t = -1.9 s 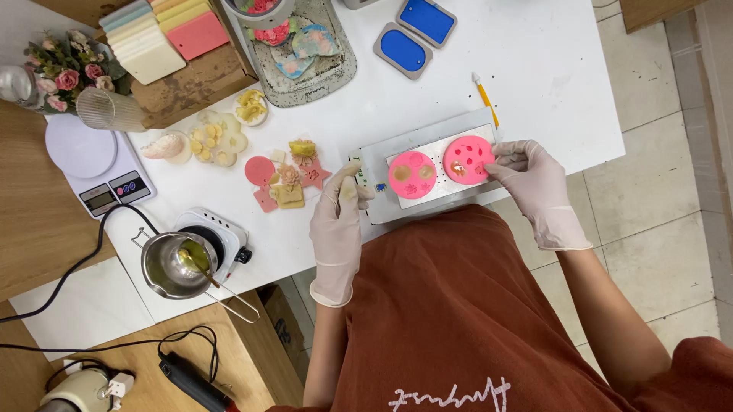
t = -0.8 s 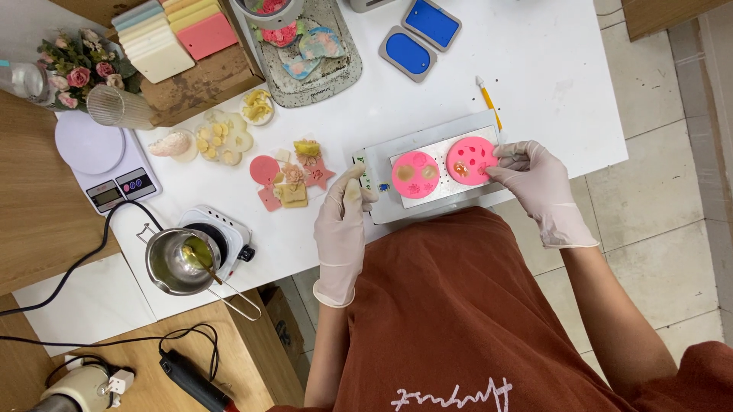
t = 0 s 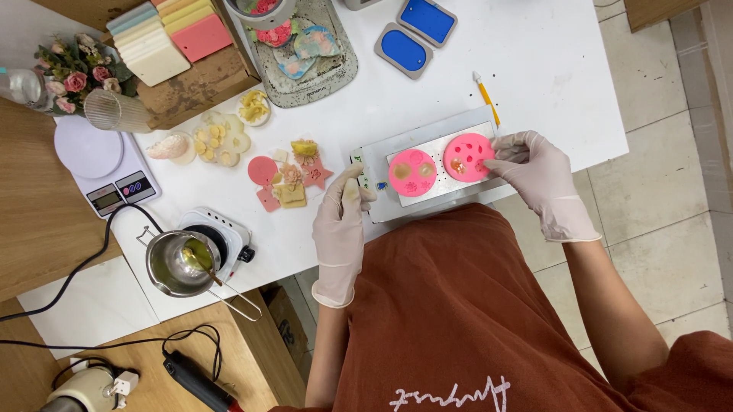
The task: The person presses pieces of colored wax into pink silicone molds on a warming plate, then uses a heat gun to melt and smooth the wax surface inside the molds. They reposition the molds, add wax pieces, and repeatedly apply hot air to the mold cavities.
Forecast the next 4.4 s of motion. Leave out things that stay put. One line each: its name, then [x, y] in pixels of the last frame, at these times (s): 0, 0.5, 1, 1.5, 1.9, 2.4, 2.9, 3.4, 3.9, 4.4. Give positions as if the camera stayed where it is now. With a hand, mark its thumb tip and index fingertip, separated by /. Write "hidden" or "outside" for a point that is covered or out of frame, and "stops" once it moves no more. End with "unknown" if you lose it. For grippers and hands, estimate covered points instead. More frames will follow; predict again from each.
left hand: [352, 186]/[360, 170] [353, 188]/[358, 171] [294, 199]/[290, 188] [269, 193]/[264, 190] [266, 194]/[264, 191] [266, 185]/[266, 192] [258, 189]/[261, 189] [362, 186]/[373, 184] [436, 218]/[445, 219] [449, 205]/[472, 205]
right hand: [486, 162]/[498, 148] [483, 172]/[493, 159] [497, 158]/[506, 165] [505, 153]/[509, 157] [508, 151]/[509, 157] [507, 152]/[509, 155] [511, 147]/[513, 153] [404, 204]/[399, 169] [448, 228]/[448, 214] [489, 167]/[493, 169]

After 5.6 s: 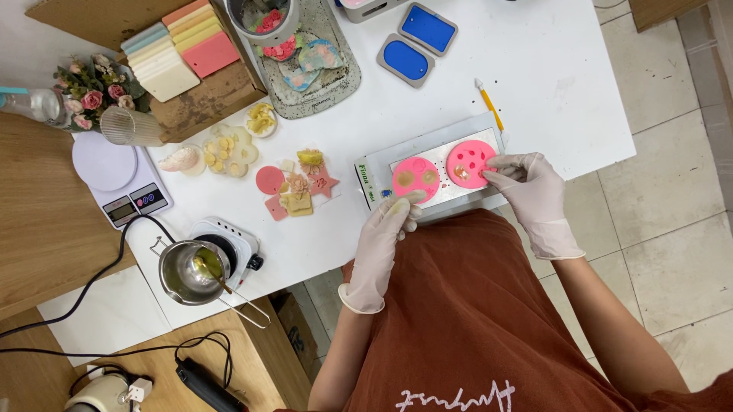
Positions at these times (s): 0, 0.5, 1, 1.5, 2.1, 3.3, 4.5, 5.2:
left hand: [402, 202]/[420, 198] [401, 203]/[418, 197] [398, 205]/[414, 198] [398, 206]/[415, 201] [393, 217]/[409, 210] [396, 221]/[413, 215] [398, 221]/[414, 214] [316, 219]/[311, 216]
right hand: [487, 173]/[494, 165] [448, 188]/[449, 176] [452, 196]/[450, 181] [449, 198]/[446, 185] [439, 200]/[437, 191] [463, 167]/[475, 162] [460, 168]/[459, 159] [487, 181]/[484, 174]

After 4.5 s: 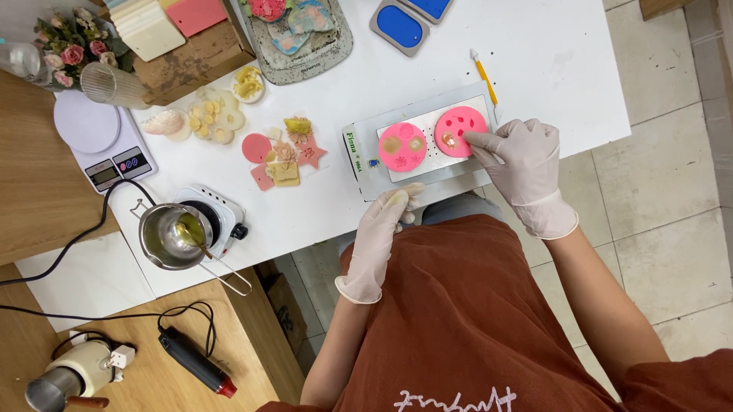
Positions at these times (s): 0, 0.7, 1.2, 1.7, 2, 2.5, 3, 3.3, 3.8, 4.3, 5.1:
left hand: [403, 197]/[420, 191] [319, 195]/[315, 192] [319, 168]/[316, 166] [321, 164]/[316, 160] [315, 169]/[314, 162] [293, 172]/[291, 166] [437, 151]/[433, 142] [471, 152]/[467, 145] [473, 154]/[471, 146] [470, 155]/[466, 145] [463, 161]/[458, 149]
right hand: [471, 147]/[471, 137] [498, 163]/[495, 155] [509, 166]/[505, 153] [507, 164]/[506, 154] [510, 162]/[508, 152] [511, 162]/[509, 152] [513, 154]/[514, 145] [506, 159]/[506, 147] [487, 160]/[490, 146] [483, 154]/[486, 141] [484, 150]/[490, 142]

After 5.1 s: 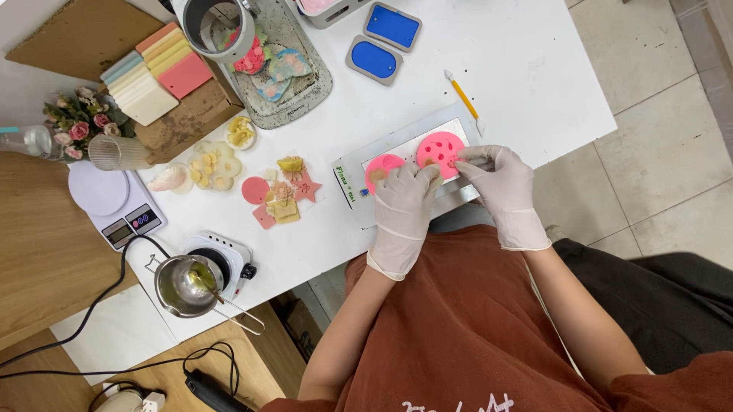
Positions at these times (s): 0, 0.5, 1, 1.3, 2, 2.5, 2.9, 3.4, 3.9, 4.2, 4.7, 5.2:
left hand: [438, 180]/[431, 170] [439, 186]/[430, 176] [448, 189]/[448, 165] [439, 188]/[445, 156] [440, 189]/[444, 152] [440, 191]/[442, 153] [443, 191]/[443, 155] [443, 189]/[446, 154] [451, 184]/[447, 154] [445, 185]/[445, 157] [459, 191]/[445, 157] [435, 212]/[416, 181]

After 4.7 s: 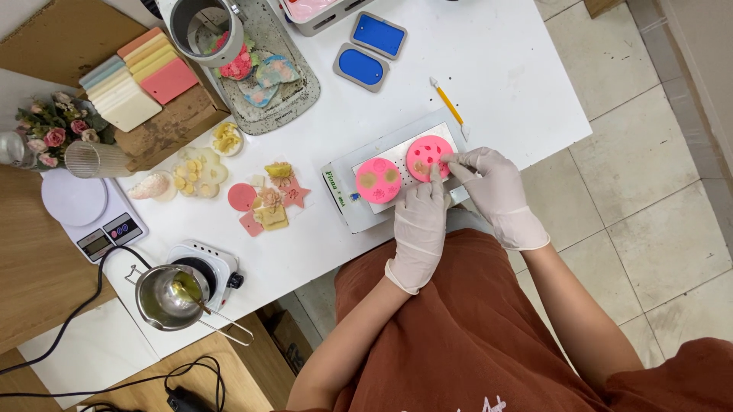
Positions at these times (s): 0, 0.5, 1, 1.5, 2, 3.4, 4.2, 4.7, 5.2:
round pink silicone mold with flower cavities: [378, 181] [378, 181] [378, 181] [378, 181] [378, 181] [374, 172] [472, 59] [486, 43] [486, 43]
left hand: [445, 196]/[432, 163] [423, 217]/[404, 186] [368, 237]/[339, 209] [340, 264]/[312, 240] [370, 248]/[333, 228] [400, 186]/[343, 163] [413, 182]/[360, 158] [400, 217]/[362, 210] [434, 200]/[394, 180]
right hand: [451, 166]/[449, 161] [445, 176]/[438, 162] [429, 187]/[424, 158] [442, 188]/[444, 155] [444, 207]/[428, 140] [387, 117]/[371, 127] [485, 39]/[469, 48] [517, 18]/[515, 2] [469, 172]/[443, 124]

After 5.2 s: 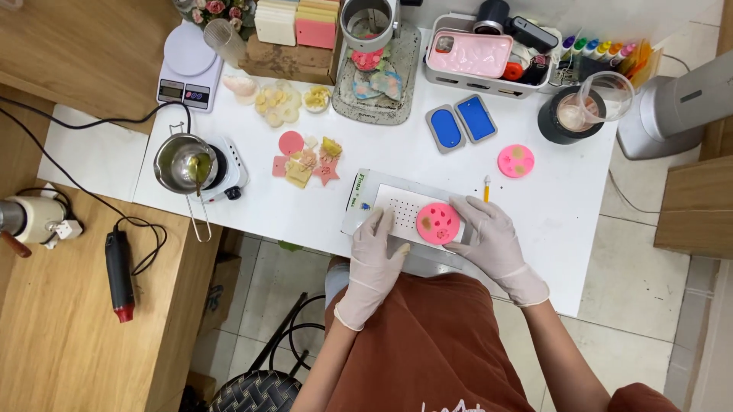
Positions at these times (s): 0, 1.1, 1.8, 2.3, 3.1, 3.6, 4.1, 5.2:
round pink silicone mold with leaf cavities: [438, 223] [402, 197] [412, 219] stops
black heat gun with red nozzle: [119, 275] [119, 275] [119, 275] [152, 253] [99, 320] [245, 323] [348, 224] [401, 201]
left hand: [405, 249]/[388, 210] [388, 240]/[360, 202] [236, 264]/[222, 252] [157, 258]/[140, 257] [56, 328]/[51, 312] [282, 315]/[183, 327] [352, 266]/[310, 236] [424, 238]/[389, 199]
right hand: [445, 249]/[452, 199] [408, 225]/[392, 176] [402, 206]/[424, 162] [263, 203]/[255, 170] [295, 271]/[284, 255] [237, 352]/[235, 265] [365, 160]/[381, 139] [456, 176]/[453, 145]

